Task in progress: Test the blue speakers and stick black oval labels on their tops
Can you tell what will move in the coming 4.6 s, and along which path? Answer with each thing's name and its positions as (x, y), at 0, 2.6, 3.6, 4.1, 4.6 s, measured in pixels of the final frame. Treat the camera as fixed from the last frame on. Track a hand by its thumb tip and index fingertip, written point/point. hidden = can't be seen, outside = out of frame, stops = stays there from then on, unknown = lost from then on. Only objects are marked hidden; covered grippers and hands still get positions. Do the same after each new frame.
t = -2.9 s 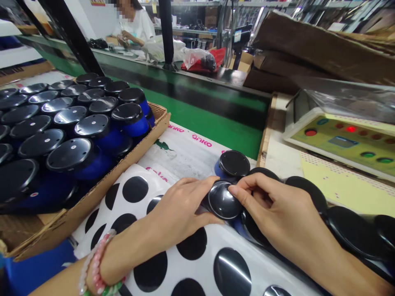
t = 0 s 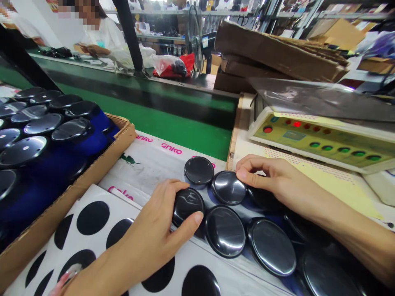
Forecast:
black oval label: hidden (326, 234) (199, 171) stops
left hand: (195, 211)/(192, 191) (194, 181)/(189, 145) (202, 189)/(200, 154) stops
right hand: (232, 171)/(243, 183) (368, 244)/(371, 234) (202, 159)/(210, 164) stops

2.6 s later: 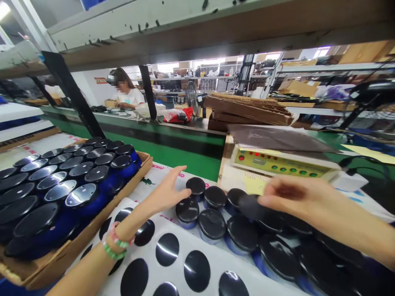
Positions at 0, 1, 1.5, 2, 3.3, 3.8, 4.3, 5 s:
black oval label: (252, 207) (195, 186) (195, 187) (195, 186) hidden hidden hidden hidden
blue speaker with black top: (187, 214) (187, 214) (187, 214) (187, 214) (143, 147) (137, 143) stops
blue speaker with black top: (196, 188) (194, 189) (194, 189) (194, 189) (161, 147) (148, 143) stops
blue speaker with black top: (215, 200) (215, 200) (215, 200) (215, 200) hidden (233, 203) hidden hidden
blue speaker with black top: (212, 226) (212, 226) (212, 226) (212, 226) (212, 226) (197, 213) (184, 159) (167, 149)
blue speaker with black top: (236, 201) hidden hidden hidden hidden hidden (235, 203) (184, 156)
left hand: (191, 190)/(188, 169) (197, 198)/(196, 176) (197, 197)/(196, 176) (198, 197)/(195, 176) (155, 140)/(154, 136) (194, 245)/(207, 201) (187, 167)/(190, 156) (167, 150)/(168, 145)
right hand: (262, 206)/(269, 205) (197, 178)/(202, 182) (198, 177)/(203, 182) (198, 177)/(204, 182) (157, 151)/(160, 148) (241, 206)/(215, 186) (239, 208)/(229, 186) (179, 156)/(180, 150)

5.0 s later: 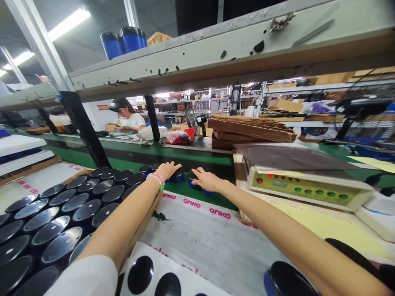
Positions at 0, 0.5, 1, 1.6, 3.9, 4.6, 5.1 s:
blue speaker with black top: (289, 281) (289, 281) (305, 280) hidden hidden hidden hidden
blue speaker with black top: hidden (351, 266) (349, 267) (370, 272) (230, 187) hidden hidden
blue speaker with black top: hidden hidden outside outside hidden (383, 262) (216, 175)
left hand: (176, 176)/(177, 170) (225, 224)/(231, 201) outside/(293, 257) (268, 213)/(267, 192) unknown
right hand: (192, 182)/(191, 175) (250, 209)/(243, 201) (364, 281)/(321, 245) (364, 283)/(327, 234) (212, 176)/(213, 173) (393, 279)/(358, 241) (207, 171)/(209, 167)

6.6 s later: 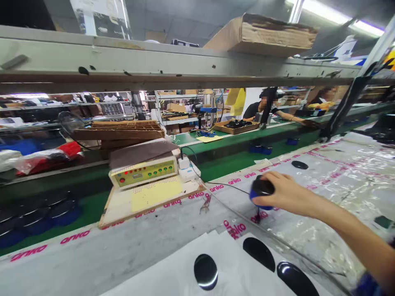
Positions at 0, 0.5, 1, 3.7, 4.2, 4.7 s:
blue speaker with black top: (262, 192) (264, 189) (265, 186) hidden hidden (121, 228)
black test cable with plug: (256, 215) (256, 215) (258, 213) hidden hidden (222, 226)

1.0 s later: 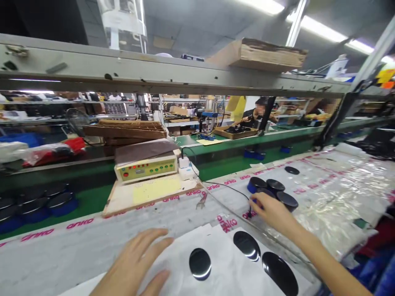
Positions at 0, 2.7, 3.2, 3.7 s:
blue speaker with black top: (257, 186) hidden hidden (126, 215)
black test cable with plug: (250, 210) hidden hidden (217, 217)

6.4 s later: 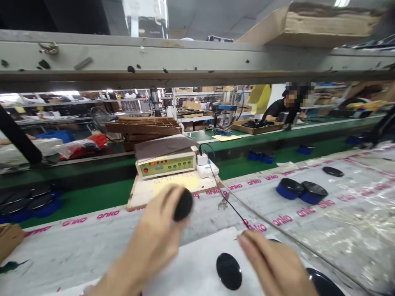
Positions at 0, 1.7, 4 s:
blue speaker with black top: (181, 204) (169, 204) (169, 204)
blue speaker with black top: (289, 188) (193, 224) hidden
blue speaker with black top: (312, 193) (312, 193) (201, 215)
left hand: (186, 220)/(189, 189) (198, 241)/(187, 209) (187, 191)/(219, 206)

